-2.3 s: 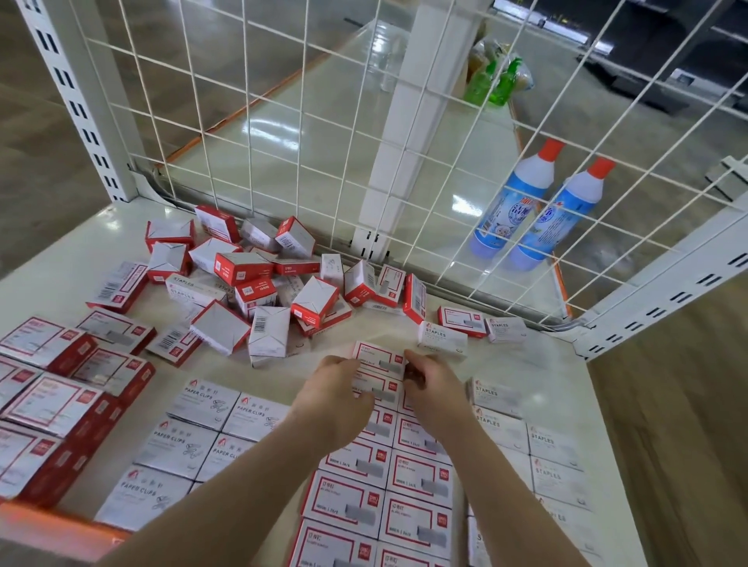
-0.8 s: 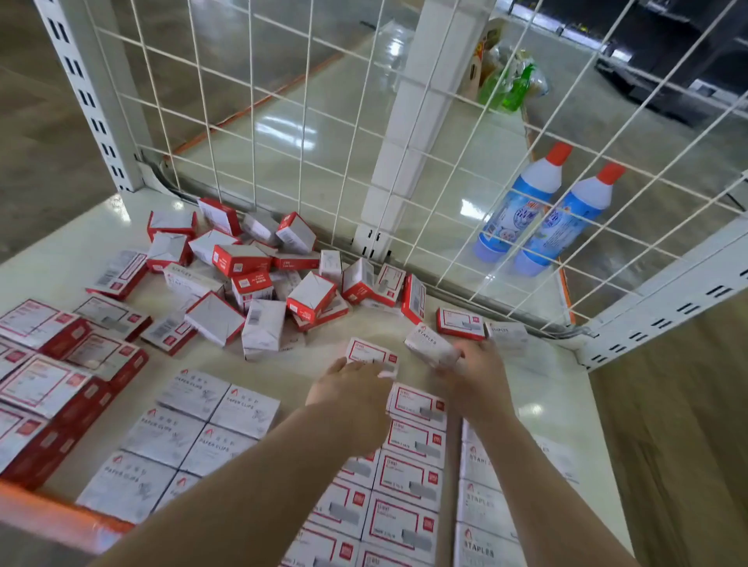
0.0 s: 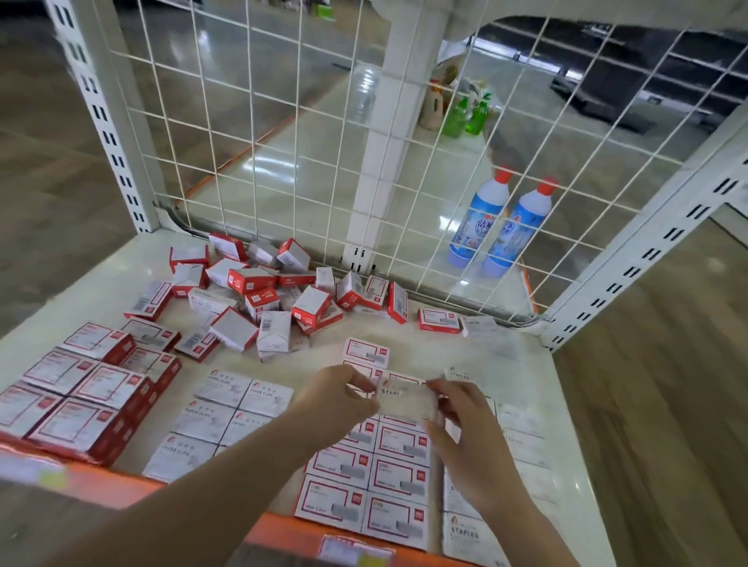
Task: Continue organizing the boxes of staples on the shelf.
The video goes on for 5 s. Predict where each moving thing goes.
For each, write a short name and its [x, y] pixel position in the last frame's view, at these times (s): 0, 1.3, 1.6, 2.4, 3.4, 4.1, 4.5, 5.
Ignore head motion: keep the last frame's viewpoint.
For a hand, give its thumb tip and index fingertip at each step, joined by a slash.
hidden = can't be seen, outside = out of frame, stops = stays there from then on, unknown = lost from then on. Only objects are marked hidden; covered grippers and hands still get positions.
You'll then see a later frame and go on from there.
white staples box: [407, 400] [501, 415] [522, 394] [506, 392] [501, 391] [515, 395] stops
left hand: [378, 403]/[376, 392] [455, 420]/[456, 399] [472, 414]/[473, 378] [472, 424]/[472, 384] [466, 414]/[470, 375] [386, 377]/[382, 356] [384, 368]/[384, 354] [384, 369]/[384, 358]
right hand: [425, 413]/[419, 376] [519, 433]/[519, 403] [535, 407]/[539, 383] [531, 390]/[515, 382] [508, 395]/[491, 364] [456, 353]/[446, 333] [444, 338]/[447, 314] [447, 335]/[441, 319]

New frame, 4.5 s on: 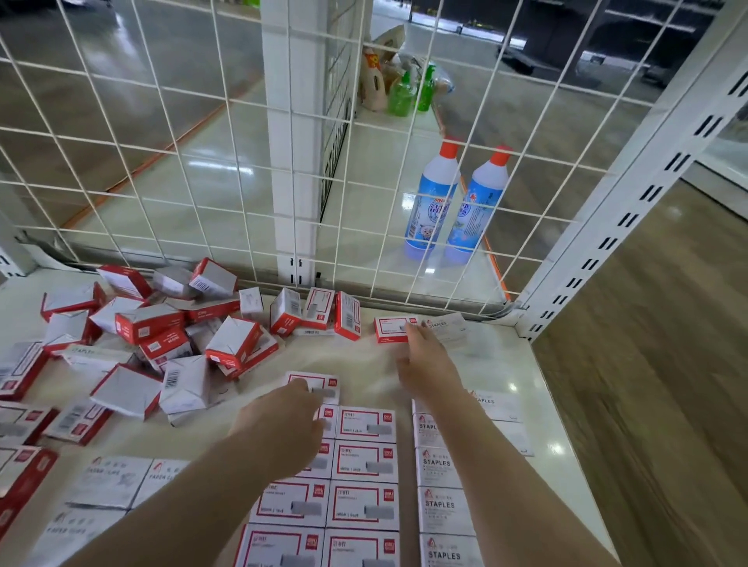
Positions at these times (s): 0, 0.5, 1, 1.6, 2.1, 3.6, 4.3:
red and white staples box: [395, 329] [389, 332] [389, 349] [367, 395] [336, 442] [366, 391] [364, 392]
left hand: [333, 406]/[334, 385] [332, 408]/[335, 390] [331, 413]/[331, 388] [313, 413]/[315, 389] [305, 457]/[305, 451] [308, 430]/[325, 385] [312, 411]/[310, 362]
right hand: [406, 350]/[407, 319] [408, 347]/[401, 327] [389, 357]/[407, 348] [380, 405]/[376, 363] [366, 457]/[355, 401] [393, 389]/[379, 371] [365, 355]/[376, 344]

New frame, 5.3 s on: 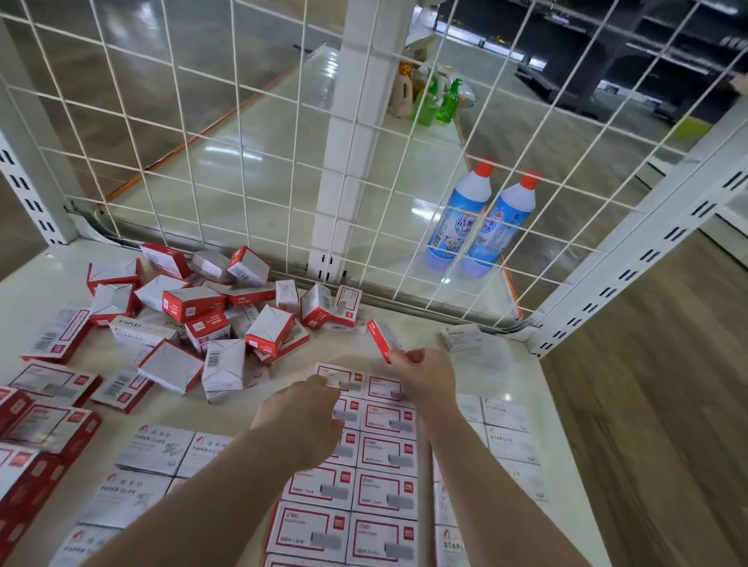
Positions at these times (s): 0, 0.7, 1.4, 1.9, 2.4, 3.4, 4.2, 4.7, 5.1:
red and white staples box: [385, 340] [356, 429] [326, 472] [357, 466] [352, 466] [377, 382] [345, 353] stops
left hand: [347, 406]/[350, 379] [332, 404]/[335, 406] [297, 450]/[297, 463] [313, 449]/[323, 451] [320, 473]/[315, 457] [319, 414]/[325, 373] [330, 398]/[334, 360] [323, 394]/[329, 356] [329, 398]/[329, 346]
right hand: [386, 352]/[393, 374] [370, 454]/[371, 415] [335, 504]/[338, 464] [392, 454]/[383, 463] [360, 483]/[369, 434] [387, 397]/[392, 377] [358, 356]/[351, 354] [361, 362]/[353, 348] [360, 364]/[354, 349]

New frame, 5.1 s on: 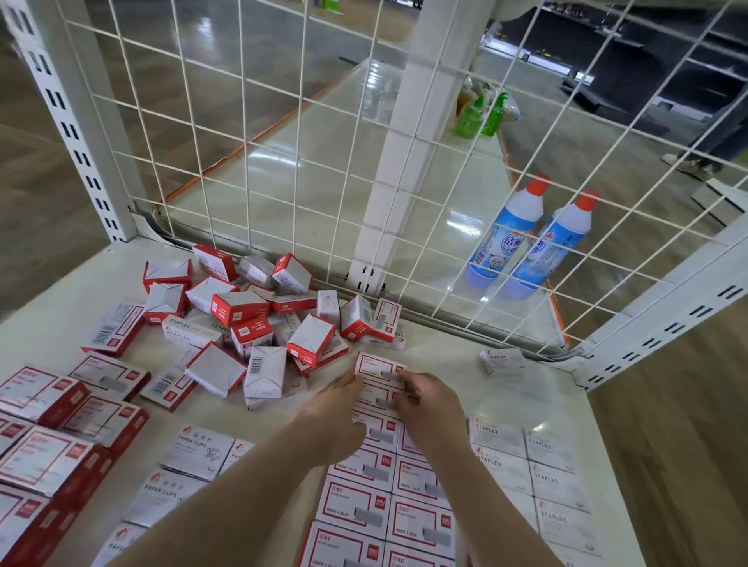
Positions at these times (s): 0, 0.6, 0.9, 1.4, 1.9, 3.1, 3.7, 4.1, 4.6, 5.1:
red and white staples box: [385, 319] [385, 319] [385, 319] [385, 319] [387, 318] [411, 358] [377, 443] [372, 468] [378, 455] [393, 464]
left hand: [367, 416]/[368, 361] [370, 406]/[370, 356] [371, 408]/[371, 363] [366, 409]/[365, 372] [357, 410]/[363, 369] [353, 396]/[363, 377] [350, 404]/[360, 400] [357, 436]/[363, 444] [356, 441]/[348, 426] [362, 473]/[355, 459]
right hand: [398, 382]/[392, 366] [407, 366]/[407, 354] [395, 342]/[393, 347] [392, 338]/[396, 315] [383, 336]/[385, 322] [393, 374]/[417, 330] [373, 480]/[385, 378] [369, 508]/[383, 395] [372, 499]/[389, 449] [412, 484]/[411, 424]

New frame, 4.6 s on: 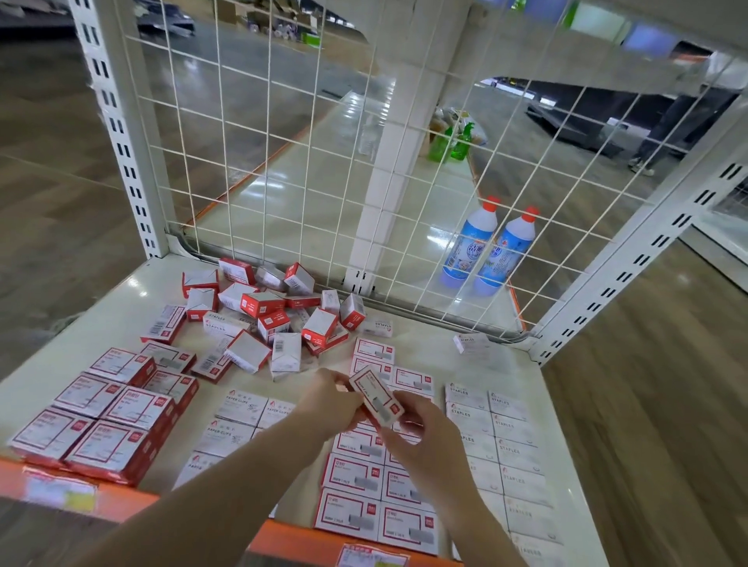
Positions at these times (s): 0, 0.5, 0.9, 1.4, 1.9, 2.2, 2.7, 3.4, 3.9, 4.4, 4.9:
red and white staples box: [376, 395] [387, 401] [394, 399] [427, 364] [416, 359] stops
white staples box: [471, 343] [471, 343] [471, 343] [471, 343] [471, 343] [471, 343] [471, 343] [470, 344] [465, 348] [456, 360] [425, 402]
left hand: [360, 390]/[353, 381] [365, 414]/[360, 403] [372, 407]/[368, 394] [374, 397]/[378, 352] [383, 386]/[375, 350] [381, 381]/[378, 357] [398, 401]/[411, 365] [411, 406]/[413, 386] [410, 401]/[415, 380] [403, 380]/[408, 388] [396, 391]/[400, 386]
right hand: [374, 426]/[384, 391] [402, 416]/[399, 376] [411, 417]/[408, 377] [438, 372]/[438, 373] [428, 363]/[424, 361] [427, 365]/[417, 358] [465, 372]/[460, 348] [477, 357]/[485, 342] [468, 358]/[476, 367] [460, 377]/[467, 372] [443, 423]/[438, 380]

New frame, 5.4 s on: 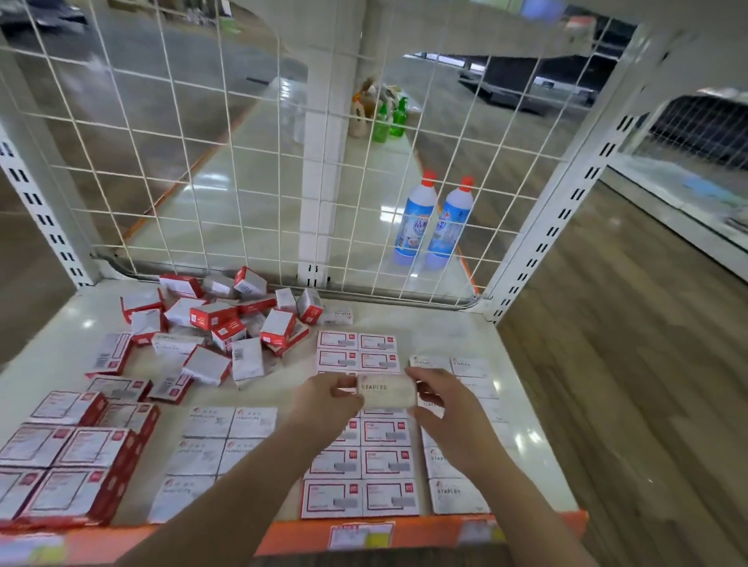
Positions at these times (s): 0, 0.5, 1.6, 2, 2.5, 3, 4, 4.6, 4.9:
white staples box: [387, 390] [443, 384] [435, 344] [433, 345] stops
white staples box: [335, 316] [335, 316] [335, 316] [335, 316] [335, 316] [335, 316] [397, 316] [408, 364] [415, 378]
left hand: [355, 394]/[360, 382] [408, 376]/[399, 363] [425, 413]/[419, 379] [423, 410]/[415, 376] [356, 389]/[335, 354] [332, 387]/[335, 377] [352, 390]/[345, 371] [380, 357]/[386, 368] [385, 370]/[396, 382]
right hand: [407, 401]/[401, 361] [452, 398]/[443, 366] [446, 351]/[433, 337] [448, 352]/[436, 344] [429, 340]/[421, 325] [356, 317]/[360, 298] [402, 325]/[406, 322] [415, 380]/[419, 353] [428, 364]/[418, 344]

